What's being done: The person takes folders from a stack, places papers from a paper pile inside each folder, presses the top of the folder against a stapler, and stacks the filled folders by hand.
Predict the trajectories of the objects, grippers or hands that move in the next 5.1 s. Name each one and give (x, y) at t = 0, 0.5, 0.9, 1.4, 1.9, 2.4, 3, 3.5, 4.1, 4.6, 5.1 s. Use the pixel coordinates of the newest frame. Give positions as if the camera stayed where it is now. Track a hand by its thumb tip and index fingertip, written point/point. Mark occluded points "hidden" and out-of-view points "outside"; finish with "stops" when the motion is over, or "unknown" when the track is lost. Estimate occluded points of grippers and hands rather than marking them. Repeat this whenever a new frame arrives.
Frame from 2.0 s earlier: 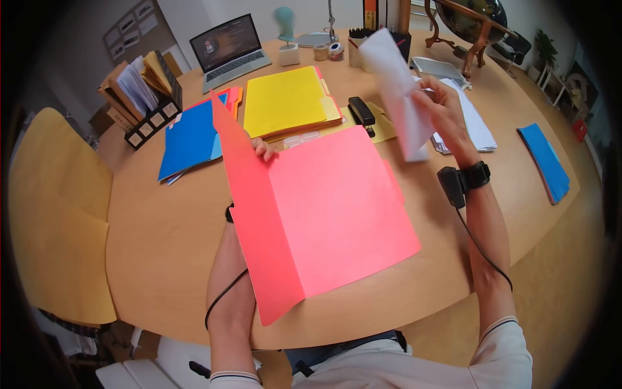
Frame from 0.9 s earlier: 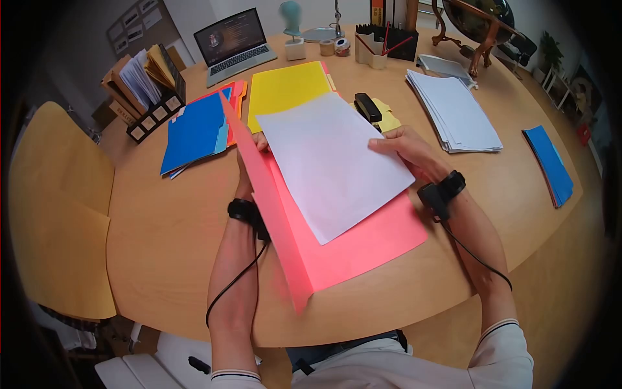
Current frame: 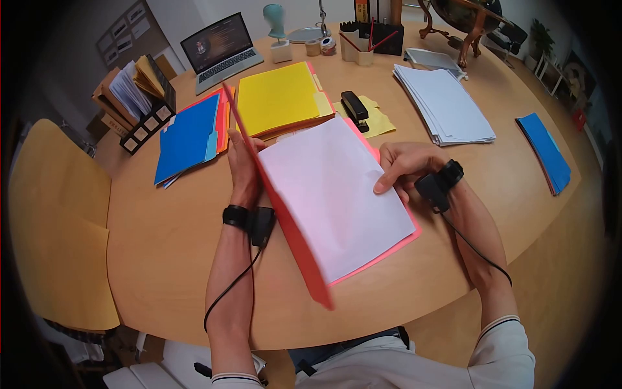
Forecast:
red folder with a label: (294, 233) (340, 206) (340, 215) (350, 201) (350, 200) (350, 199) (355, 222) (325, 110) (249, 73) (191, 136) (196, 133)
left hand: (235, 130)/(250, 150) (286, 158)/(281, 145) (292, 163)/(289, 145) (291, 156)/(287, 140) (288, 154)/(287, 152) (287, 148)/(285, 149) (299, 174)/(295, 174) (229, 129)/(279, 132) (254, 128)/(269, 132) (203, 144)/(211, 145) (239, 137)/(237, 135)
right hand: (381, 194)/(401, 190) (384, 191)/(394, 195) (367, 148)/(369, 146) (376, 139)/(381, 122) (372, 138)/(364, 112) (372, 138)/(373, 113) (378, 155)/(385, 156) (404, 107)/(399, 113) (402, 102)/(389, 101) (398, 104)/(388, 103) (396, 107)/(385, 106)

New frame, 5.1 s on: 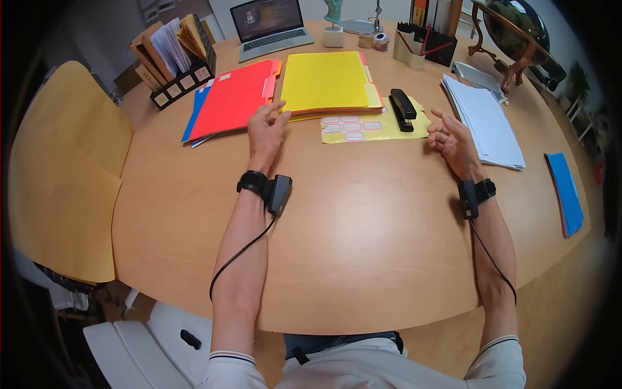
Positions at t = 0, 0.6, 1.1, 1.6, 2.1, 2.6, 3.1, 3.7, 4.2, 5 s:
yellow folder: (327, 81) (327, 81) (326, 82) (321, 88) (366, 91) (384, 123) (377, 182) (378, 182) (349, 198) (342, 203)
left hand: (284, 110)/(282, 107) (279, 108)/(281, 117) (275, 110)/(277, 119) (273, 106)/(272, 105) (318, 125)/(318, 110) (329, 160)/(338, 137) (310, 102)/(316, 104) (330, 111)/(332, 115) (278, 111)/(286, 118) (278, 120)/(288, 119)
right hand: (446, 115)/(433, 112) (443, 118)/(430, 115) (442, 119)/(429, 116) (440, 118)/(428, 118) (448, 114)/(422, 112) (438, 130)/(426, 115) (416, 150)/(410, 151) (410, 152)/(412, 157) (409, 151)/(411, 161) (483, 134)/(485, 134)

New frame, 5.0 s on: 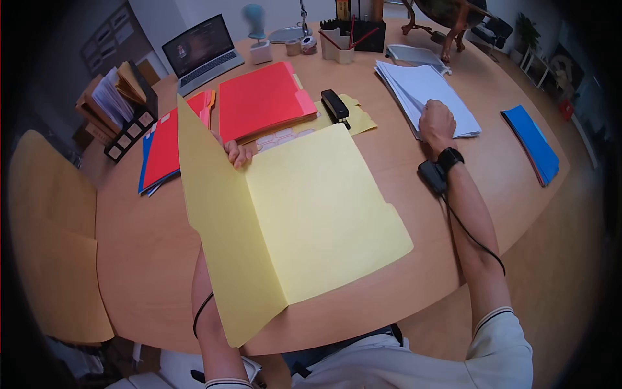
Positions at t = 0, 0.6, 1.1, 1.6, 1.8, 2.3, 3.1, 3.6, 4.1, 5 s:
yellow folder: (292, 219) (291, 222) (270, 260) (257, 243) (264, 244) (318, 199) (332, 209) (328, 201) (328, 200) (336, 225)
white paper sheet: (428, 93) (320, 113) (289, 169) (306, 201) (306, 203) (318, 293) (321, 296) (316, 282) (314, 281) (323, 317)
left hand: (210, 156)/(220, 151) (209, 157)/(217, 156) (203, 157)/(213, 162) (207, 157)/(219, 165) (209, 139)/(233, 150) (261, 161)/(258, 146) (273, 157)/(268, 143) (265, 149)/(260, 145) (265, 145)/(263, 145) (275, 169)/(273, 166)
right hand: (427, 111)/(429, 110) (345, 103)/(342, 92) (326, 167)/(335, 170) (337, 167)/(348, 172) (337, 173)/(352, 178) (335, 155)/(341, 165) (352, 141)/(359, 138) (352, 136)/(345, 106) (354, 136)/(345, 110) (361, 150)/(365, 150)

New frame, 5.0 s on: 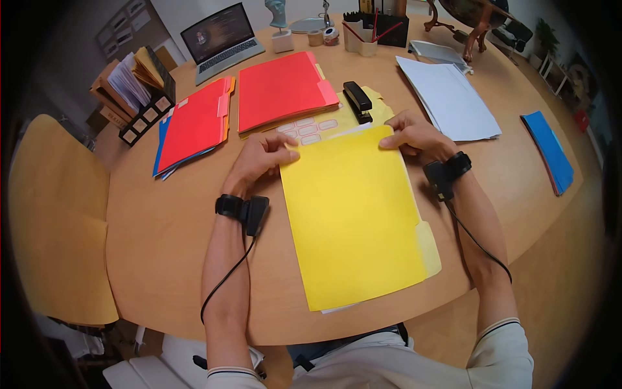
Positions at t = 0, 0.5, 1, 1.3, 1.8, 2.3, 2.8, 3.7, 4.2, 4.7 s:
yellow folder: (354, 218) (323, 98) (231, 65) (184, 116) (194, 121) stops
plain red folder: (283, 89) (283, 89) (283, 89) (283, 89) (283, 89) (283, 89) (277, 94) (282, 84) (338, 106) (353, 134)
left hand: (295, 157)/(293, 154) (256, 132)/(290, 121) (234, 114)/(248, 113) (199, 131)/(206, 125) (212, 126)/(222, 135) (226, 124)/(227, 123) (248, 133)/(246, 123) (248, 130)/(244, 109) (292, 155)/(288, 122) (293, 159)/(303, 139)
right hand: (382, 143)/(386, 144) (408, 97)/(401, 98) (412, 91)/(398, 94) (408, 95)/(394, 97) (407, 97)/(392, 99) (404, 99)/(389, 102) (403, 99)/(389, 104) (398, 99)/(384, 107) (407, 105)/(385, 96) (396, 121)/(389, 117)

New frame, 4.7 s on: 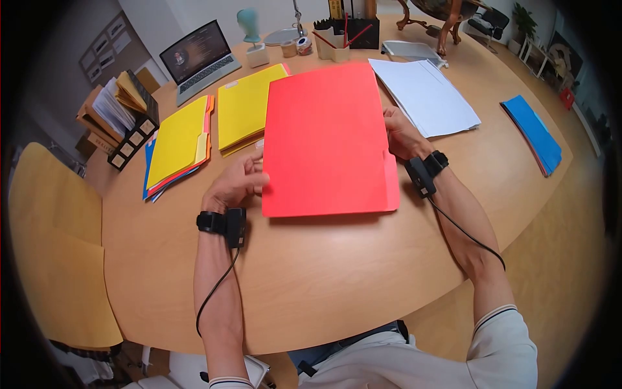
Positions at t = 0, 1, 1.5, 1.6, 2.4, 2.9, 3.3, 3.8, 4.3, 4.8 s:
plain red folder: (328, 141) (316, 181) (319, 181) (317, 180) (273, 217) (274, 217) (270, 220) (270, 221) (270, 221) (236, 232)
white paper sheet: (426, 95) (426, 95) (426, 95) (426, 95) (426, 95) (426, 95) (421, 89) (421, 88) (410, 85) (381, 58)
left hand: (271, 171)/(280, 152) (253, 134)/(255, 135) (230, 129)/(241, 150) (223, 129)/(236, 156) (209, 138)/(226, 166) (207, 139)/(228, 165) (208, 139)/(229, 166) (207, 138)/(230, 166) (209, 137)/(230, 165) (210, 150)/(226, 169)
right hand: (370, 124)/(362, 120) (346, 148)/(345, 151) (345, 153)/(341, 155) (343, 153)/(337, 154) (400, 105)/(411, 110) (403, 112)/(409, 111) (405, 110)/(407, 107) (410, 111)/(410, 110) (415, 95)/(418, 102) (399, 49)/(396, 53)

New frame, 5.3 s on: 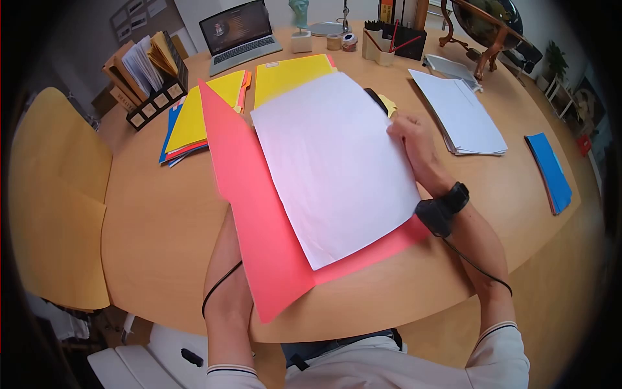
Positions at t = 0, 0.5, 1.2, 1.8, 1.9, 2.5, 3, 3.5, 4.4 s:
plain red folder: (287, 248) (286, 230) (354, 189) (352, 213) (358, 208) (354, 196) (354, 195) (370, 221) (347, 84)
white paper sheet: (333, 167) (353, 190) hidden hidden hidden hidden hidden hidden hidden
left hand: (251, 129)/(262, 141) (248, 131)/(261, 145) (294, 134)/(292, 123) (311, 147)/(310, 133) (310, 144)/(308, 130) (299, 138)/(297, 134) (299, 135)/(298, 136) (310, 168)/(308, 167) (330, 144)/(333, 151)
right hand: (391, 126)/(397, 138) (374, 157)/(386, 161) (381, 153)/(397, 164) (383, 149)/(383, 146) (387, 146)/(389, 140) (388, 138)/(383, 110) (387, 139)/(393, 109) (393, 153)/(401, 155) (427, 106)/(416, 106)

